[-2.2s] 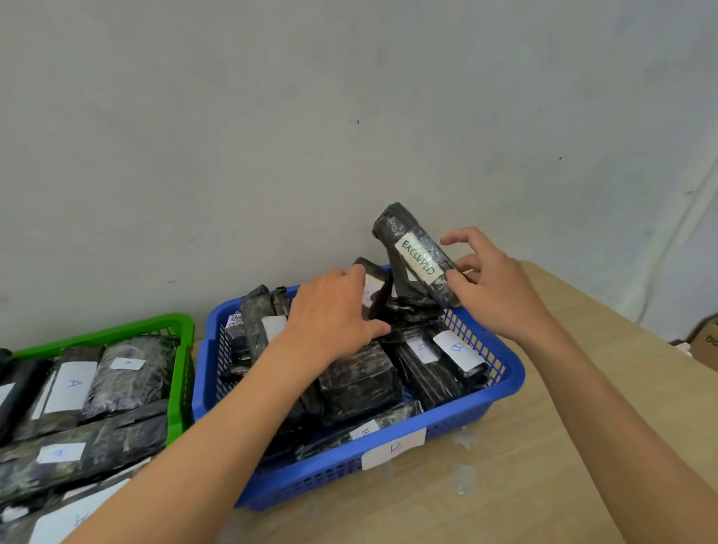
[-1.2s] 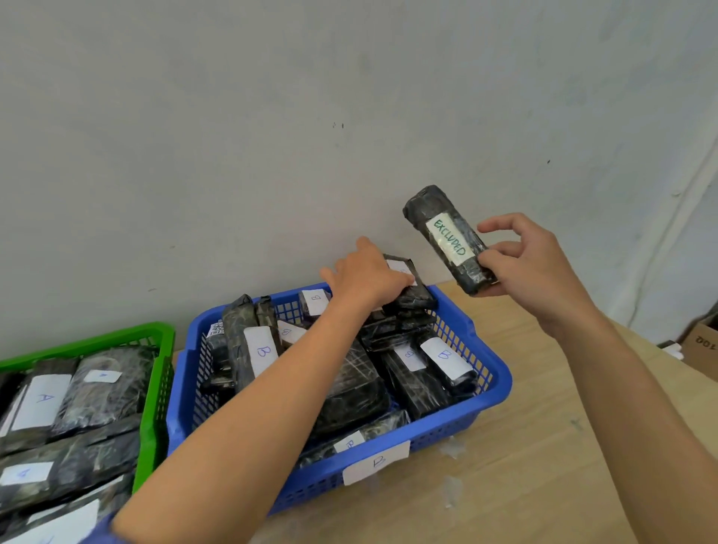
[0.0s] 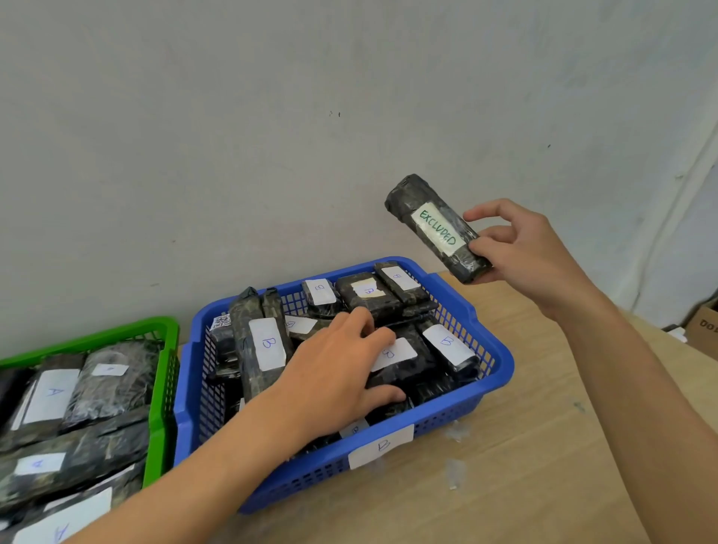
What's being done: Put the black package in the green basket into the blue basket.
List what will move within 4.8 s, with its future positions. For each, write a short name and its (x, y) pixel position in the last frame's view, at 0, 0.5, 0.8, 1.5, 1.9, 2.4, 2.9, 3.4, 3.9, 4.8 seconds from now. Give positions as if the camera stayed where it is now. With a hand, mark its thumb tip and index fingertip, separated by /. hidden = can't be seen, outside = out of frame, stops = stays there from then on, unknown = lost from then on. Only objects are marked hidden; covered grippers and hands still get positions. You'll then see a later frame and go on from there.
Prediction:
black package labelled EXCLUDED: (438, 228) (430, 237) (427, 235) (424, 241) (425, 244) (423, 263) (419, 265) (399, 245) (376, 274) (288, 294)
wide flat black package labelled B: (399, 357) (410, 368) (402, 372) (389, 354) (405, 360) (410, 366) (422, 370) (412, 369) stops
long double-roll black package labelled B: (263, 342) (263, 342) (263, 342) (263, 342) (263, 342) (263, 342) (263, 342) (263, 342) (235, 343) (158, 309)
left hand: (408, 392)/(395, 337) (428, 385)/(410, 353) (402, 397)/(417, 339) (382, 334)/(384, 316) (400, 363)/(389, 327) (400, 367)/(383, 344) (420, 355)/(390, 340) (322, 311)/(299, 296) (272, 329)/(230, 270) (152, 284)/(99, 261)
right hand: (475, 246)/(463, 221) (467, 250)/(453, 229) (467, 253)/(452, 229) (462, 256)/(448, 236) (462, 258)/(447, 239) (457, 268)/(444, 255) (454, 269)/(440, 255) (443, 261)/(428, 242) (413, 293)/(404, 278) (233, 318)/(241, 315)

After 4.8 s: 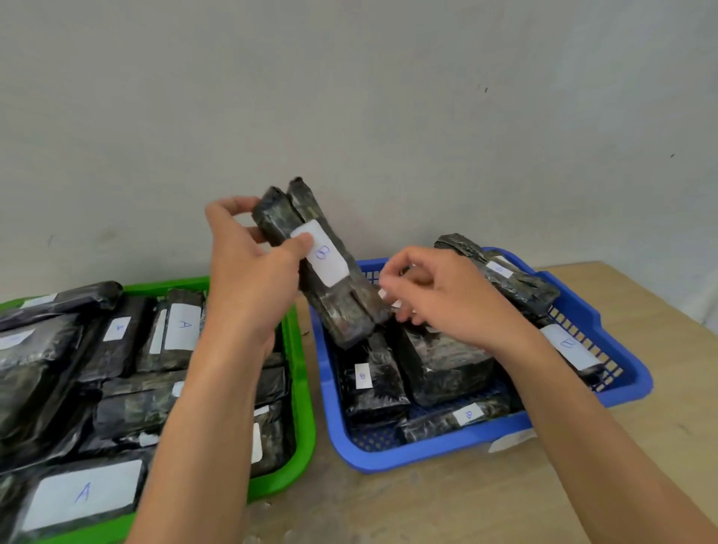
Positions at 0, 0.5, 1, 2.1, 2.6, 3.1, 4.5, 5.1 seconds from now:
black package labelled EXCLUDED: (497, 273) (497, 273) (497, 273) (497, 273) (497, 273) (497, 273) (497, 273) (490, 290)
long double-roll black package labelled B: (322, 262) (245, 245) (256, 250) (311, 278) (322, 283) (347, 287) (295, 256) (345, 282)
small black package with QR code and B label: (345, 298) (345, 298) (367, 267) (496, 317) (505, 323) (515, 329) (367, 378) (366, 378)
shiny black package with tiny B label: (370, 381) (370, 381) (370, 381) (358, 356) (359, 338) stops
left hand: (302, 237)/(261, 205) (227, 220)/(179, 191) (239, 223)/(193, 192) (293, 245)/(262, 214) (304, 251)/(273, 219) (327, 265)/(301, 218) (275, 241)/(237, 199) (324, 259)/(293, 209)
right hand: (375, 283)/(379, 282) (349, 347)/(347, 294) (364, 295)/(347, 248) (362, 370)/(362, 318) (400, 294)/(379, 283) (494, 363)/(476, 296) (374, 392)/(383, 361) (493, 315)/(483, 267)

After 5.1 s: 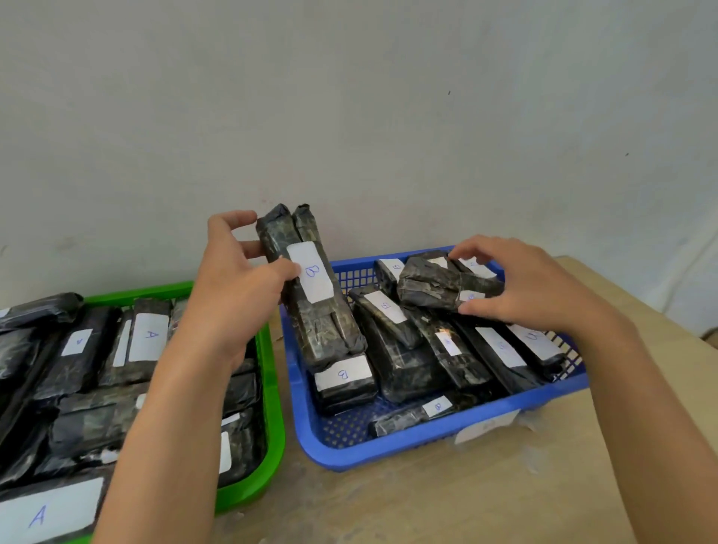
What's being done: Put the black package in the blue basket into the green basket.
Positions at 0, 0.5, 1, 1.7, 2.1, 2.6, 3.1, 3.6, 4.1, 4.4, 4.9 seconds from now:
black package labelled EXCLUDED: (451, 287) (440, 290) (388, 329) (415, 303) (429, 289) (429, 289) (429, 289) (429, 289) (429, 289) (429, 289) (427, 274)
long double-roll black package labelled B: (311, 285) (279, 265) (266, 251) (300, 276) (303, 280) (262, 259) (309, 287) (303, 298) stops
small black package labelled B: (390, 271) (390, 271) (390, 271) (392, 274) (388, 273) (359, 398) (347, 419) (351, 423) (343, 428) (336, 421) (336, 421)
left hand: (291, 263)/(257, 214) (257, 250)/(217, 210) (241, 238)/(195, 201) (276, 256)/(240, 215) (278, 261)/(246, 220) (237, 246)/(196, 207) (288, 270)/(259, 227) (284, 277)/(260, 236) (285, 275)/(257, 235) (287, 277)/(261, 235) (285, 274)/(257, 230)
right hand: (461, 312)/(450, 266) (449, 321)/(424, 277) (422, 341)/(391, 310) (404, 283)/(388, 263) (400, 296)/(371, 260) (346, 428)/(352, 380) (374, 433)/(362, 406) (373, 429)/(354, 420) (350, 401)/(310, 412) (418, 291)/(411, 286) (436, 302)/(443, 267)

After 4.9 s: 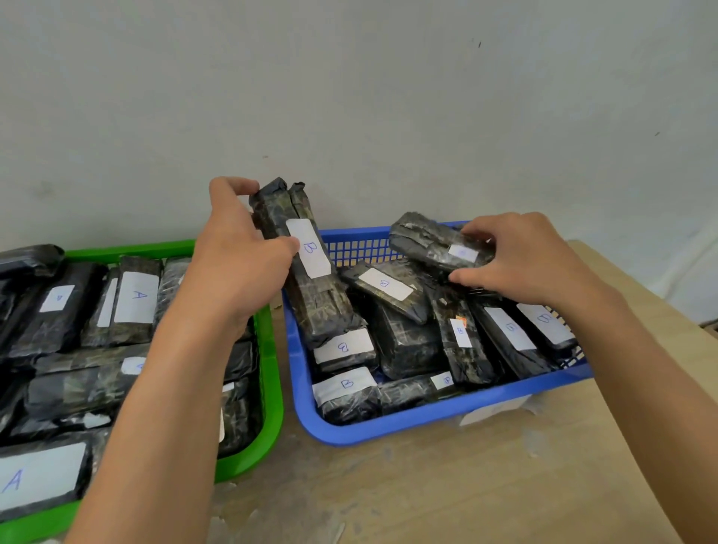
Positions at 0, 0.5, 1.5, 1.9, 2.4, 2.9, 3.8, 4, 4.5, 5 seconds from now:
black package labelled EXCLUDED: (444, 247) (356, 336) (407, 378) stops
wide flat black package labelled B: (508, 333) (508, 333) (508, 333) (508, 333) (508, 333) (508, 333) (652, 331) (632, 340) (613, 346) (652, 351)
long double-roll black package labelled B: (305, 261) (200, 188) (321, 246) (368, 263) (340, 217) (351, 235) (586, 274) stops
thin black package with large B label: (387, 288) (387, 288) (387, 288) (387, 288) (387, 288) (422, 267) (514, 212) (515, 221) (478, 236) (437, 222)
thin black package with small label: (460, 333) (465, 330) (477, 323) (464, 307) (436, 236) (435, 258) (550, 212) (552, 217) (508, 231) (474, 223)
left hand: (288, 238)/(260, 186) (173, 185)/(127, 151) (294, 226)/(263, 173) (329, 239)/(305, 188) (303, 192)/(284, 149) (313, 210)/(296, 181) (509, 301)/(534, 270) (522, 323)/(542, 303) (480, 331)/(502, 318) (414, 217)/(415, 210)
right hand: (448, 278)/(457, 242) (388, 340)/(366, 335) (465, 321)/(480, 293) (454, 324)/(452, 288) (437, 247)/(455, 252) (435, 289)/(461, 264) (532, 226)/(555, 227) (535, 234)/(555, 231) (503, 272)/(535, 239) (467, 268)/(508, 234)

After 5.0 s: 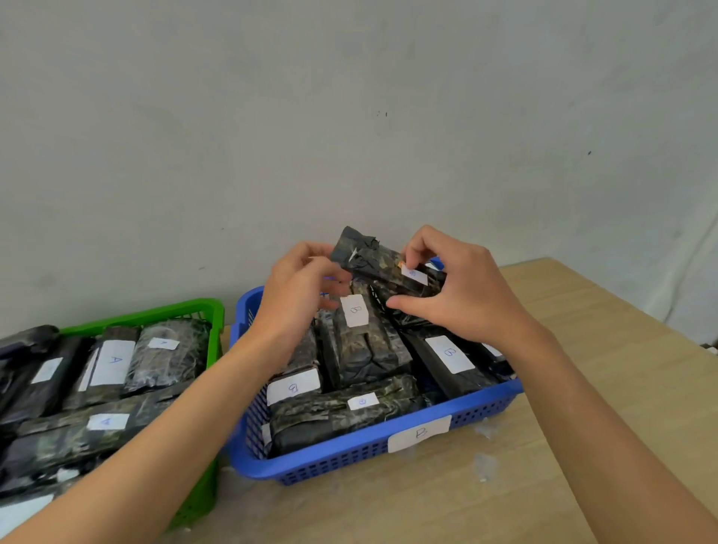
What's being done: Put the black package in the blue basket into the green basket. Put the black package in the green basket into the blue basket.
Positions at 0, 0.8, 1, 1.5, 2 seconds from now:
thin black package with large B label: (365, 265) (385, 290) (341, 276) (293, 281) (309, 345)
thin black package with small label: (389, 262) (414, 278) (451, 238) (425, 334) hidden
left hand: (337, 264)/(340, 257) (348, 274)/(355, 257) (300, 273)/(306, 247) (265, 289)/(264, 280) (308, 335)/(307, 326)
right hand: (388, 303)/(414, 269) (407, 314)/(430, 276) (444, 253)/(472, 252) (405, 369)/(449, 335) (362, 344)/(364, 330)

